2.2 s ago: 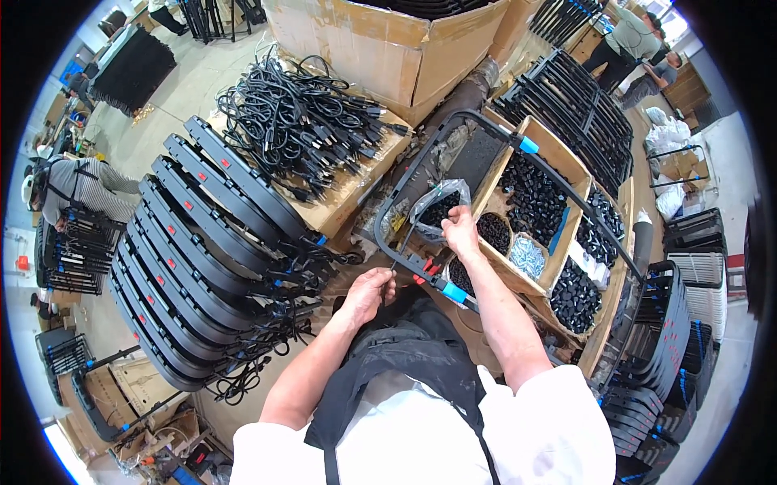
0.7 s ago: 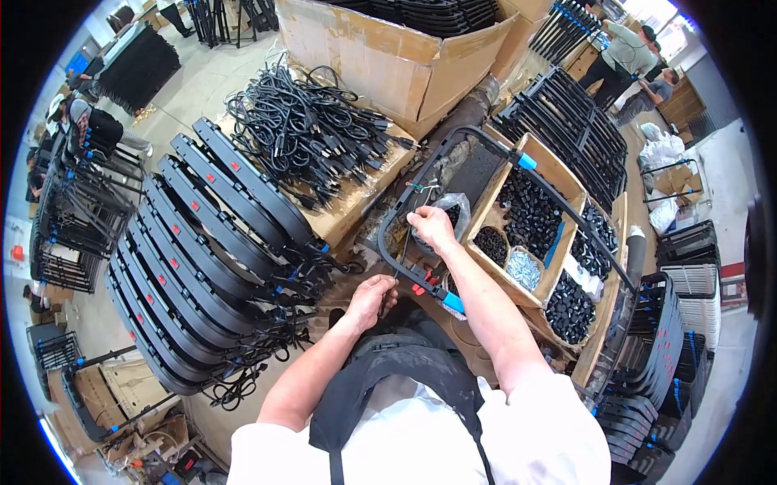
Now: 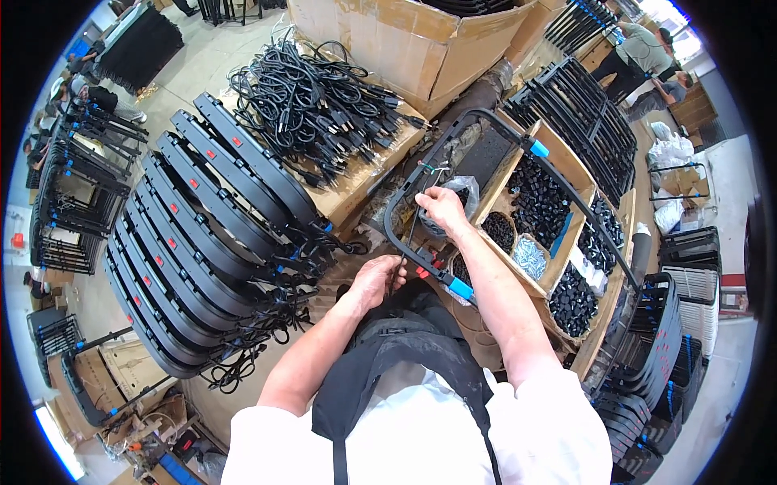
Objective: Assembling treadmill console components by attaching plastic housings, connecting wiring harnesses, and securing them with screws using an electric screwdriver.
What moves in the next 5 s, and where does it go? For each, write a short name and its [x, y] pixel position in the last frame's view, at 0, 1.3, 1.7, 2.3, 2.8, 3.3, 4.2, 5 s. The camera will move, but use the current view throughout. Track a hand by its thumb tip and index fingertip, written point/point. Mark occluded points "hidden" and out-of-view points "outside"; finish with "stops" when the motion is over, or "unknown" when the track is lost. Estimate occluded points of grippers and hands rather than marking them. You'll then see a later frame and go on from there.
red-handled pliers: [429, 267] [429, 267] [429, 267] [429, 267] [429, 267] [429, 267] [417, 261] [424, 308]
thin black metal rod: [409, 235] [411, 242] [413, 240] [393, 264] [393, 263] [390, 260] hidden [412, 250]
left hand: [397, 260]/[403, 264] [391, 262]/[392, 264] [390, 266]/[392, 273] [386, 277]/[393, 276] [387, 279]/[395, 275] [387, 273]/[391, 275] [380, 276]/[381, 278] [396, 269]/[401, 274]
right hand: [418, 199]/[420, 201] [400, 267]/[395, 263] [401, 274]/[397, 265] [398, 262]/[390, 254] [400, 267]/[397, 258] [395, 266]/[388, 261] [397, 281]/[414, 268] [410, 306]/[408, 312]

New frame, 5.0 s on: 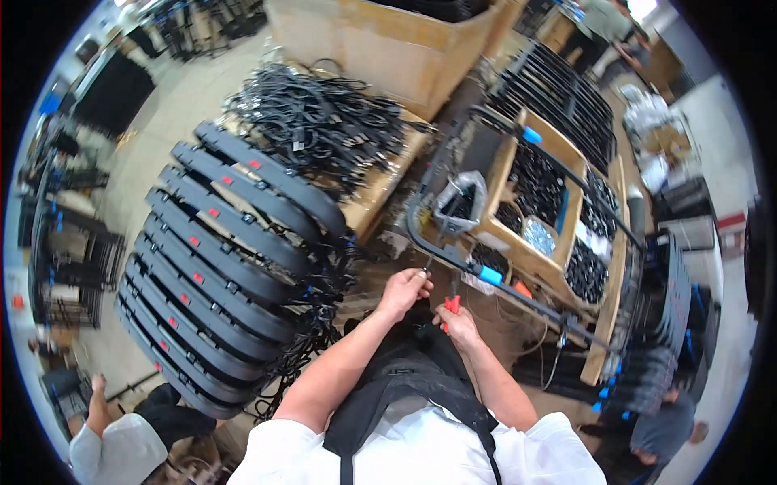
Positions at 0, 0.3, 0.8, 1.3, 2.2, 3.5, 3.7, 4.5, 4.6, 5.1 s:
red-handled pliers: [452, 307] [440, 302] [431, 300] [432, 301] [419, 288] [439, 279] [437, 269] [444, 273] [444, 273] hidden
thin black metal rod: [435, 252] [433, 251] [424, 248] [424, 244] [462, 214] [455, 213] [455, 212] hidden hidden hidden
left hand: [423, 274]/[428, 278] [422, 278]/[428, 281] [417, 277]/[420, 278] [417, 271]/[411, 271] [450, 236]/[437, 234] [397, 220]/[381, 221] [445, 237]/[434, 232] [566, 233]/[568, 224] [565, 239]/[569, 226] [567, 241]/[576, 226]
right hand: [440, 307]/[438, 313] [436, 320]/[447, 296] [429, 326]/[439, 289] [425, 326]/[443, 285] [393, 298]/[433, 273] [384, 265]/[386, 267] [427, 275]/[436, 267] [492, 386]/[490, 385] [484, 394]/[482, 394] [505, 399]/[504, 401]

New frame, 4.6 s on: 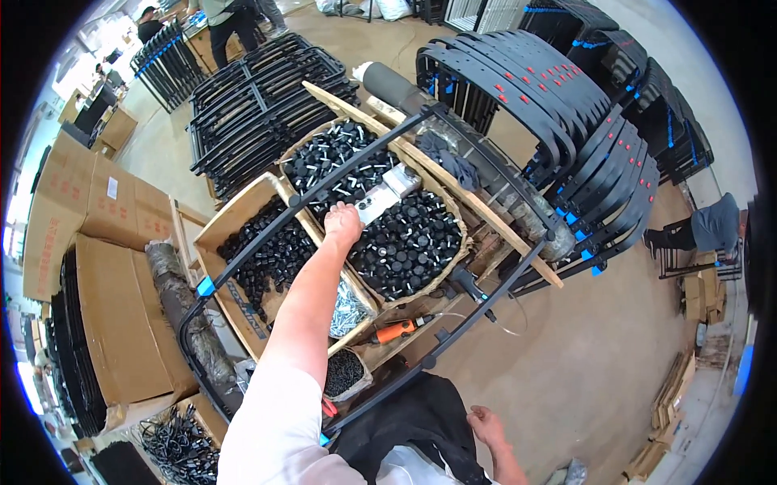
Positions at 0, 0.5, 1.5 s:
left hand: [360, 227]/[347, 212] [360, 230]/[349, 207] [334, 209]/[363, 212]
right hand: [469, 417]/[473, 408] [484, 413]/[491, 402] [497, 270]/[488, 260]

